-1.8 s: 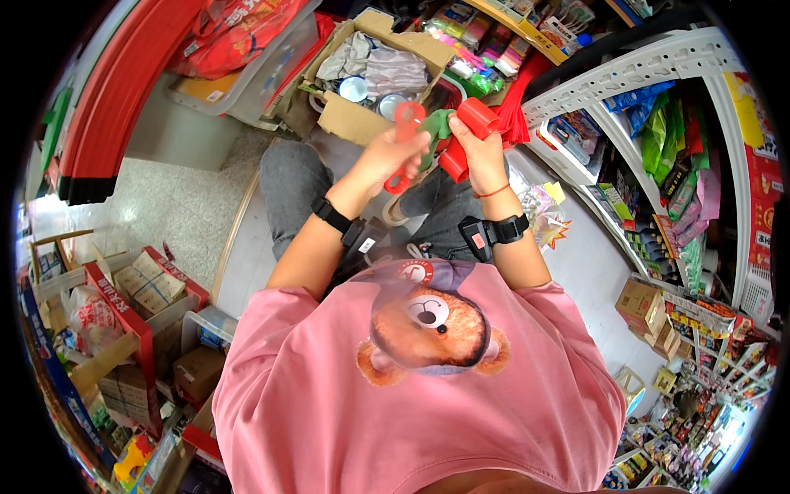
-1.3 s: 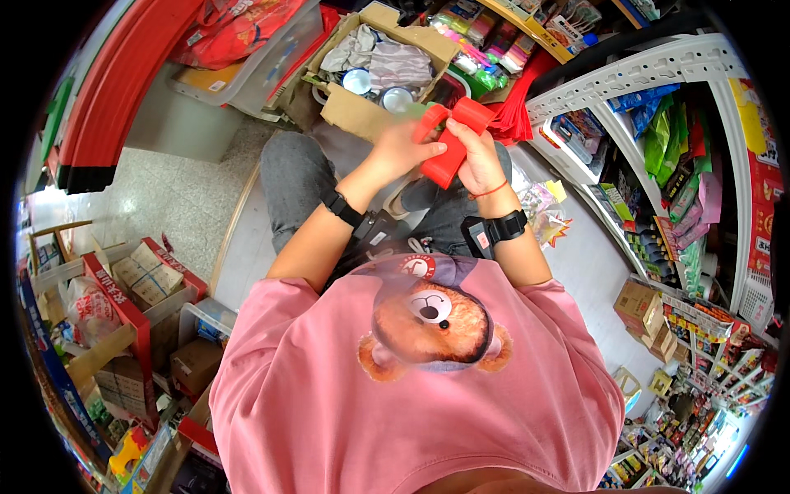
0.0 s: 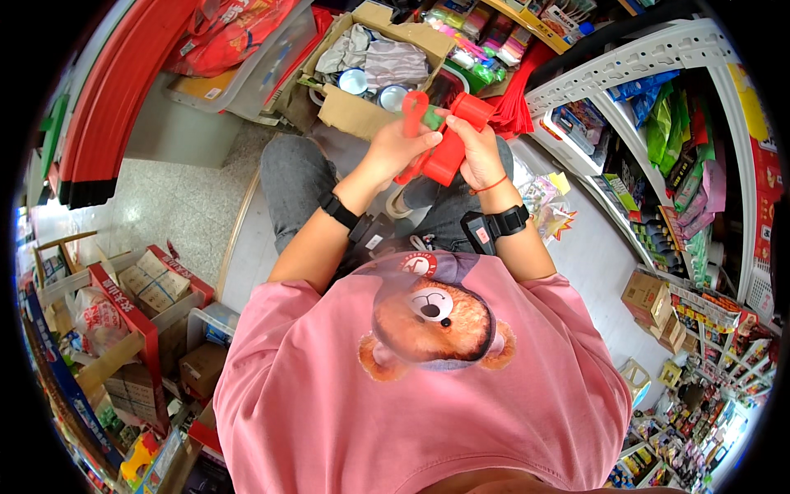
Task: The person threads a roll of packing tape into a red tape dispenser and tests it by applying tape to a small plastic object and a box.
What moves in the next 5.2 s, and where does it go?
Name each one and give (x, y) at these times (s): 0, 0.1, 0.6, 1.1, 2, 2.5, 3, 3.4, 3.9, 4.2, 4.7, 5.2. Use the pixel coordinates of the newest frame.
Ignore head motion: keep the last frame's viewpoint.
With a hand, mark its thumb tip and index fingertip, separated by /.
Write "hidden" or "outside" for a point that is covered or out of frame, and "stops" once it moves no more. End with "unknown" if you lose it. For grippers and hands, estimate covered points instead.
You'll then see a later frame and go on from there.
red plastic dispenser frame with ring ends: (411, 135) (409, 133) (399, 130) (395, 131) (403, 129) (420, 154) (423, 157) (420, 158) (419, 155) (417, 154) (415, 136) (410, 138)
red plastic dispenser with cylindrical ends: (457, 138) (455, 138) (475, 132) (478, 130) (469, 132) (465, 125) (474, 123) (467, 129) (464, 132) (468, 133) (454, 138) (454, 138)
left hand: (437, 136)/(432, 137) (436, 136)/(432, 136) (420, 124)/(420, 122) (417, 127)/(421, 119) (419, 124)/(426, 122) (444, 150)/(444, 155) (449, 159)/(447, 159) (446, 152)/(447, 155) (446, 149)/(435, 156) (444, 146)/(433, 154) (443, 140)/(440, 131) (438, 133)/(436, 136)
right hand: (453, 119)/(445, 108) (452, 118)/(446, 107) (464, 119)/(466, 108) (463, 120)/(463, 104) (454, 119)/(454, 113) (447, 118)/(452, 107) (454, 113)/(460, 105) (449, 119)/(450, 111) (447, 121)/(448, 113) (454, 118)/(452, 111) (450, 120)/(444, 109) (451, 119)/(444, 108)

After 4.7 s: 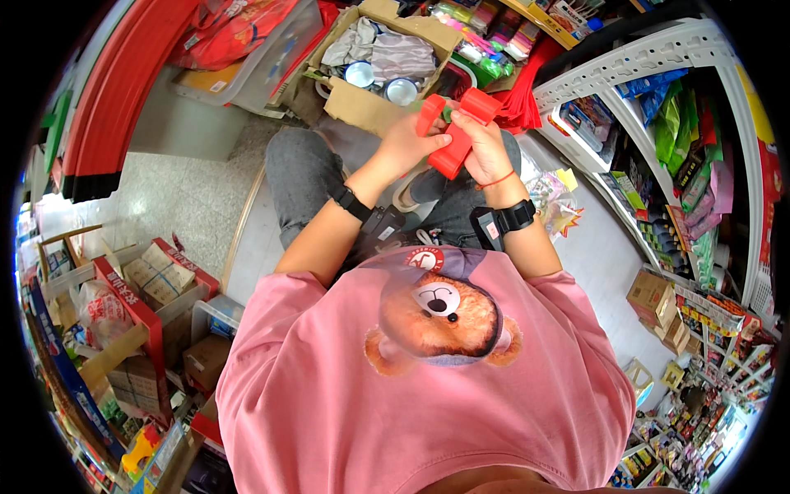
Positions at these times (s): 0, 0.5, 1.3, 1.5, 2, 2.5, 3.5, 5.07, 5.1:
red plastic dispenser frame with ring ends: (422, 130) (418, 131) (414, 131) (400, 119) (427, 146) (427, 146) (422, 144) (416, 134) (417, 135)
red plastic dispenser with cylindrical ends: (462, 132) (462, 132) (496, 123) (454, 142) (489, 122) (488, 119) (470, 127) (466, 132) (465, 133)
green cloth: (447, 115) (441, 112) (458, 122) (427, 137) (454, 111) (458, 110) (447, 134) (443, 129) (444, 126)
left hand: (451, 134)/(447, 124) (446, 126)/(444, 130) (434, 129)/(437, 123) (419, 108)/(425, 107) (449, 144)/(456, 147) (448, 137)/(444, 146) (450, 133)/(439, 140) (445, 130)/(438, 132) (449, 134)/(443, 133)
right hand: (457, 114)/(452, 102) (458, 113)/(452, 102) (480, 107)/(482, 97) (436, 139)/(433, 124) (473, 107)/(475, 101) (466, 108)/(471, 103) (451, 116)/(454, 109) (459, 113)/(456, 106) (459, 113)/(454, 105)

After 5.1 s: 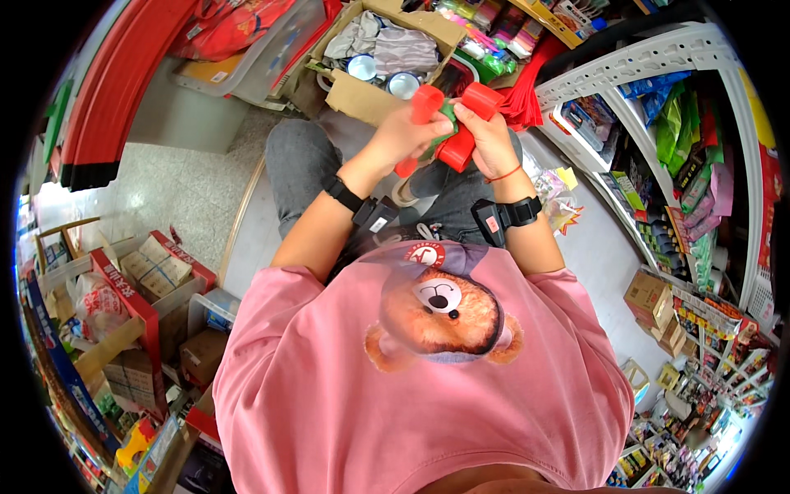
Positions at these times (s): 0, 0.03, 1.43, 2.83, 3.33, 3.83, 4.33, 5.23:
red plastic dispenser frame with ring ends: (417, 127) (418, 128) (417, 127) (415, 147) (415, 145) (410, 145) (419, 148) (414, 131)
red plastic dispenser with cylindrical ends: (468, 126) (466, 127) (468, 125) (480, 114) (469, 116) (474, 116) (465, 119) (462, 129)
green cloth: (444, 122) (445, 119) (444, 103) (448, 108) (445, 119) (443, 111) (445, 130) (442, 105)
left hand: (446, 123)/(439, 125) (450, 127)/(444, 126) (446, 129)/(442, 126) (439, 144)/(448, 143) (437, 133)/(441, 134) (440, 127)/(428, 140) (450, 135)/(438, 142) (447, 129)/(442, 127)
right hand: (460, 107)/(457, 100) (460, 107)/(456, 99) (467, 103)/(462, 95) (461, 104)/(464, 97) (449, 108)/(455, 101) (449, 111)/(456, 100) (443, 115)/(445, 106) (459, 108)/(447, 99)

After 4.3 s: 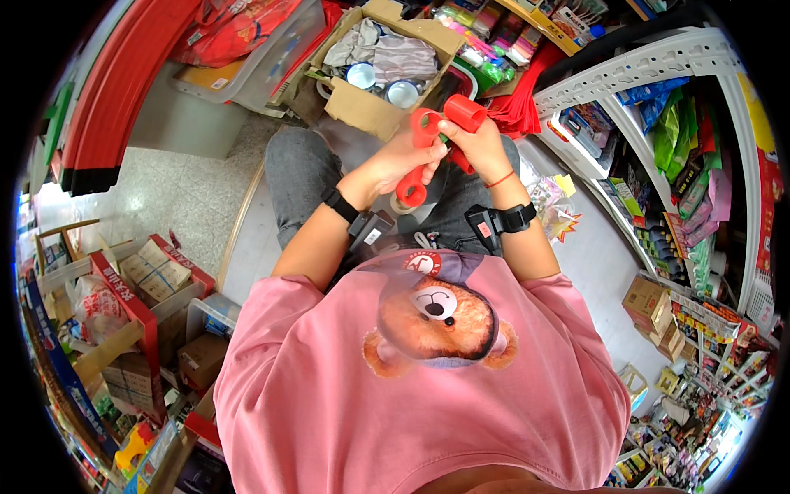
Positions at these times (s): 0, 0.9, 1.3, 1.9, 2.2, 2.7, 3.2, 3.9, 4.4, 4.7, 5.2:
red plastic dispenser frame with ring ends: (417, 158) (412, 141) (414, 141) (413, 141) (413, 142) (410, 142) (413, 140) (424, 139) (393, 124) (380, 117) (413, 149)
red plastic dispenser with cylindrical ends: (463, 128) (460, 138) (457, 138) (459, 137) (460, 139) (458, 138) (460, 140) (473, 129) (454, 143) (451, 153) (477, 131)
green cloth: (443, 140) (440, 115) (439, 119) (439, 117) (437, 117) (436, 118) (439, 120) (446, 115) (421, 128) (414, 152) (447, 126)
left hand: (448, 145)/(435, 152) (444, 139)/(440, 136) (444, 143)/(444, 140) (447, 139)/(445, 134) (445, 144)/(441, 140) (438, 141)/(437, 137) (440, 142)/(441, 137) (429, 144)/(429, 132) (411, 113)/(414, 113) (396, 103)/(402, 101) (436, 137)/(441, 137)
right hand: (441, 124)/(443, 115) (457, 118)/(445, 108) (451, 122)/(443, 111) (453, 123)/(447, 109) (454, 122)/(448, 108) (453, 122)/(449, 108) (452, 121)/(449, 108) (463, 115)/(461, 103) (438, 137)/(432, 126) (434, 153)/(428, 141) (459, 117)/(460, 111)

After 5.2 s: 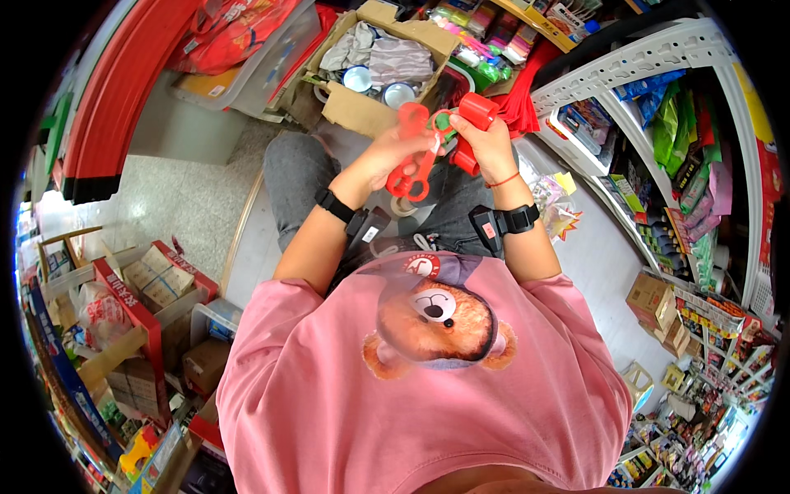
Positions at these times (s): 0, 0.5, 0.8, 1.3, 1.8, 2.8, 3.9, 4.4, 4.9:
red plastic dispenser frame with ring ends: (410, 151) (414, 155) (418, 157) (408, 149) (411, 146) (409, 147) (397, 126) (383, 123) (416, 146)
red plastic dispenser with cylindrical ends: (473, 131) (483, 127) (461, 132) (464, 133) (456, 141) (455, 143) (466, 135) (445, 147) (472, 127)
green cloth: (443, 127) (451, 121) (442, 142) (438, 127) (438, 116) (433, 120) (435, 134) (417, 153) (447, 134)
left hand: (432, 139)/(437, 138) (437, 142)/(433, 145) (444, 150)/(438, 153) (435, 138)/(433, 142) (444, 144)/(443, 136) (436, 146)/(434, 142) (417, 123)/(417, 121) (399, 114)/(404, 111) (430, 147)/(431, 143)
right hand: (454, 118)/(455, 112) (461, 112)/(465, 106) (439, 125)/(442, 118) (448, 117)/(449, 112) (452, 121)/(441, 109) (447, 126)/(444, 112) (448, 120)/(450, 115) (424, 147)/(424, 134) (454, 113)/(459, 105)

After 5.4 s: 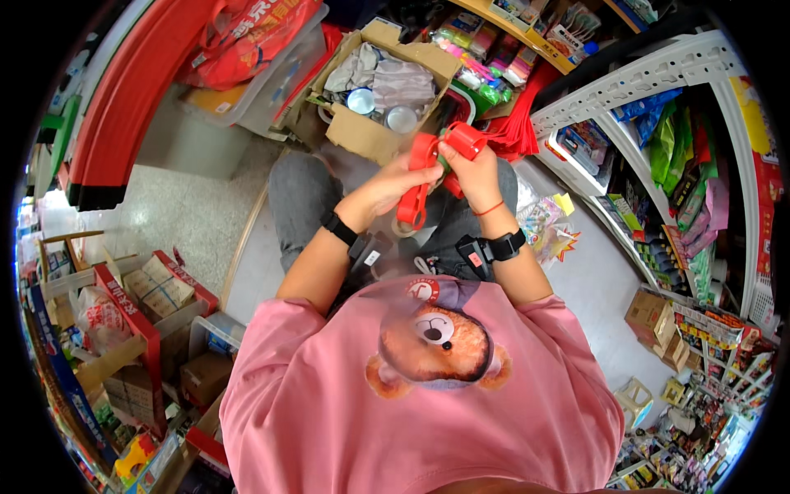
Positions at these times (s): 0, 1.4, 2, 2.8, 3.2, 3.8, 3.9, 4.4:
red plastic dispenser frame with ring ends: (417, 180) (411, 168) (411, 165) (407, 168) (397, 156) (414, 184) (413, 183) (419, 166)
red plastic dispenser with cylindrical ends: (460, 156) (454, 168) (454, 165) (471, 159) (450, 170) (474, 156) stops
green cloth: (442, 161) (437, 146) (435, 143) (445, 149) (425, 167) (447, 156) stops
left hand: (439, 167)/(441, 168) (443, 167)/(443, 160) (438, 165)/(438, 147) (434, 165)/(434, 156) (414, 142)/(419, 136) (438, 177)/(443, 174) (437, 175)/(441, 171) (430, 170)/(421, 157)
right hand: (442, 146)/(446, 139) (450, 147)/(441, 137) (448, 147)/(442, 135) (460, 142)/(458, 134) (429, 169)/(427, 157) (459, 140)/(460, 136) (462, 140)/(462, 135) (456, 145)/(456, 131)

